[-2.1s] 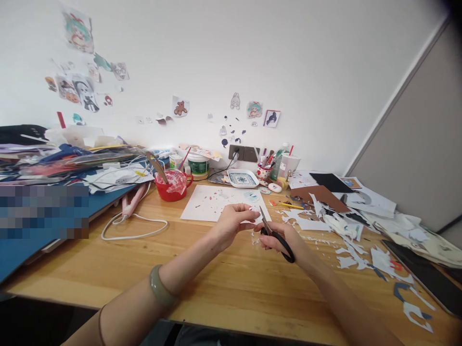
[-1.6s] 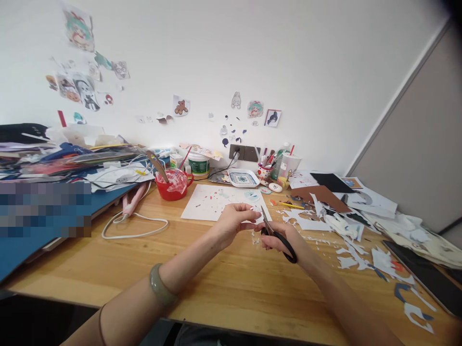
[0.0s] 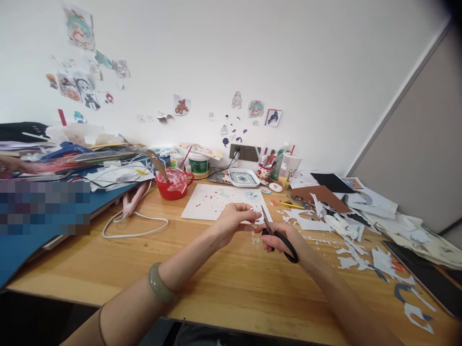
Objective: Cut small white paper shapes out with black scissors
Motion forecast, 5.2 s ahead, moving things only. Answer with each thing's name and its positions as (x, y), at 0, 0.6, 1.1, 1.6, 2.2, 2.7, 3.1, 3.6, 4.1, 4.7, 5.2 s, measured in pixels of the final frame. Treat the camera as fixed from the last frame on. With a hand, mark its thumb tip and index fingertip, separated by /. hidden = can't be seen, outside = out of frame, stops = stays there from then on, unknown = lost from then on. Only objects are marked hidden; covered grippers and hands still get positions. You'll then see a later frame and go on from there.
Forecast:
right hand: (262, 237)/(259, 236) (261, 237)/(259, 236) (261, 236)/(259, 235) (262, 235)/(266, 241) (262, 235)/(263, 237) (263, 233)/(270, 242) (262, 232)/(267, 240) (262, 233)/(262, 236) (262, 234)/(266, 241) (262, 233)/(262, 236) (261, 233)/(261, 237)

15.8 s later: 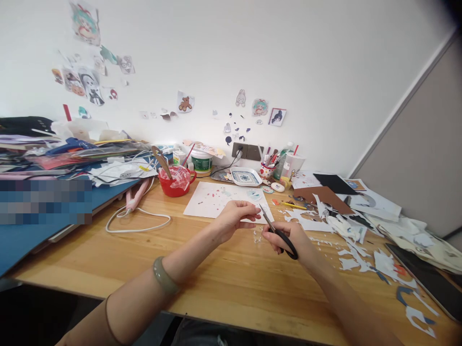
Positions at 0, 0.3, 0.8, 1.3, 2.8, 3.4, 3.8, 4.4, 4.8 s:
black-handled scissors: (276, 233) (280, 231) (290, 221) (288, 221) (282, 224) (274, 214) (254, 208) (250, 208) (260, 205)
small white paper cutout: (261, 214) (260, 213) (267, 216) (268, 217) (265, 220) (248, 200) (240, 195) hidden hidden
left hand: (261, 209)/(258, 212) (260, 207)/(257, 211) (266, 216)/(262, 219) (268, 220)/(265, 221) (267, 217)/(262, 218) (250, 196)/(248, 199) (242, 192)/(239, 194) (238, 201)/(235, 203) (236, 200)/(233, 201)
right hand: (264, 233)/(265, 239) (267, 229)/(266, 234) (274, 220)/(278, 210) (272, 222)/(275, 212) (270, 228)/(271, 217) (262, 217)/(263, 211) (252, 216)/(249, 211) (253, 212)/(249, 206) (257, 209)/(258, 203)

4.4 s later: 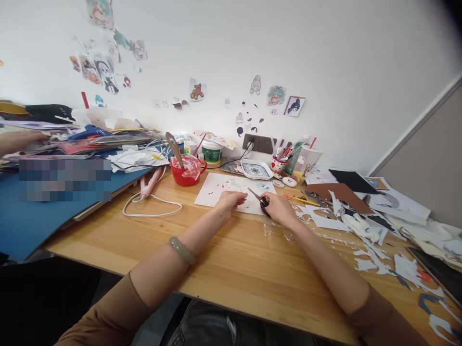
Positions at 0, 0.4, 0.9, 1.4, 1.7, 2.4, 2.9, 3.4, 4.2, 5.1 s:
black-handled scissors: (261, 201) (272, 199) (264, 213) (264, 215) (264, 215) (263, 214) (265, 212) (262, 213) (280, 199) (272, 207)
left hand: (250, 194)/(246, 195) (248, 192)/(244, 193) (246, 191)/(242, 192) (243, 201)/(244, 198) (240, 206)/(247, 207) (240, 206)/(246, 208) (239, 206)/(246, 208) (238, 206)/(246, 208) (239, 188)/(240, 187) (294, 304)/(293, 293)
right hand: (264, 205)/(260, 199) (269, 203)/(269, 196) (271, 218)/(264, 215) (276, 221)/(272, 220) (275, 219)/(272, 219) (273, 218)/(272, 216) (275, 214)/(272, 213) (273, 215)/(270, 213) (285, 202)/(283, 201) (282, 200)/(257, 197)

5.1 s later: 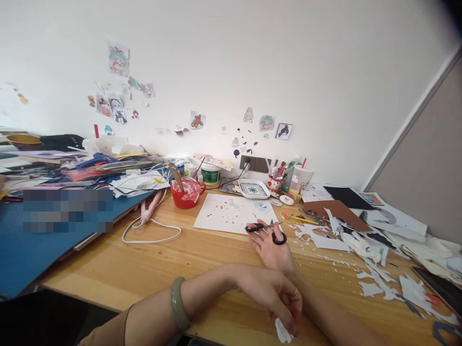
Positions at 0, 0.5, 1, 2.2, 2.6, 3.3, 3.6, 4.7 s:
black-handled scissors: (269, 229) (314, 225) (317, 223) (296, 230) (284, 241) (285, 247) stops
small white paper cutout: (283, 331) (296, 320) (281, 250) (276, 234) (269, 225) (273, 228) stops
left hand: (295, 337)/(294, 324) (302, 323)/(301, 318) (285, 245)/(280, 243) (276, 236)/(271, 234) (268, 220)/(265, 220) (273, 225)/(268, 226) stops
right hand: (278, 221)/(254, 219) (318, 220)/(305, 219) (304, 221)/(306, 214) (284, 232)/(283, 226) (275, 245)/(269, 238) (277, 249)/(269, 245) (276, 248)/(269, 245) (277, 251)/(274, 249)

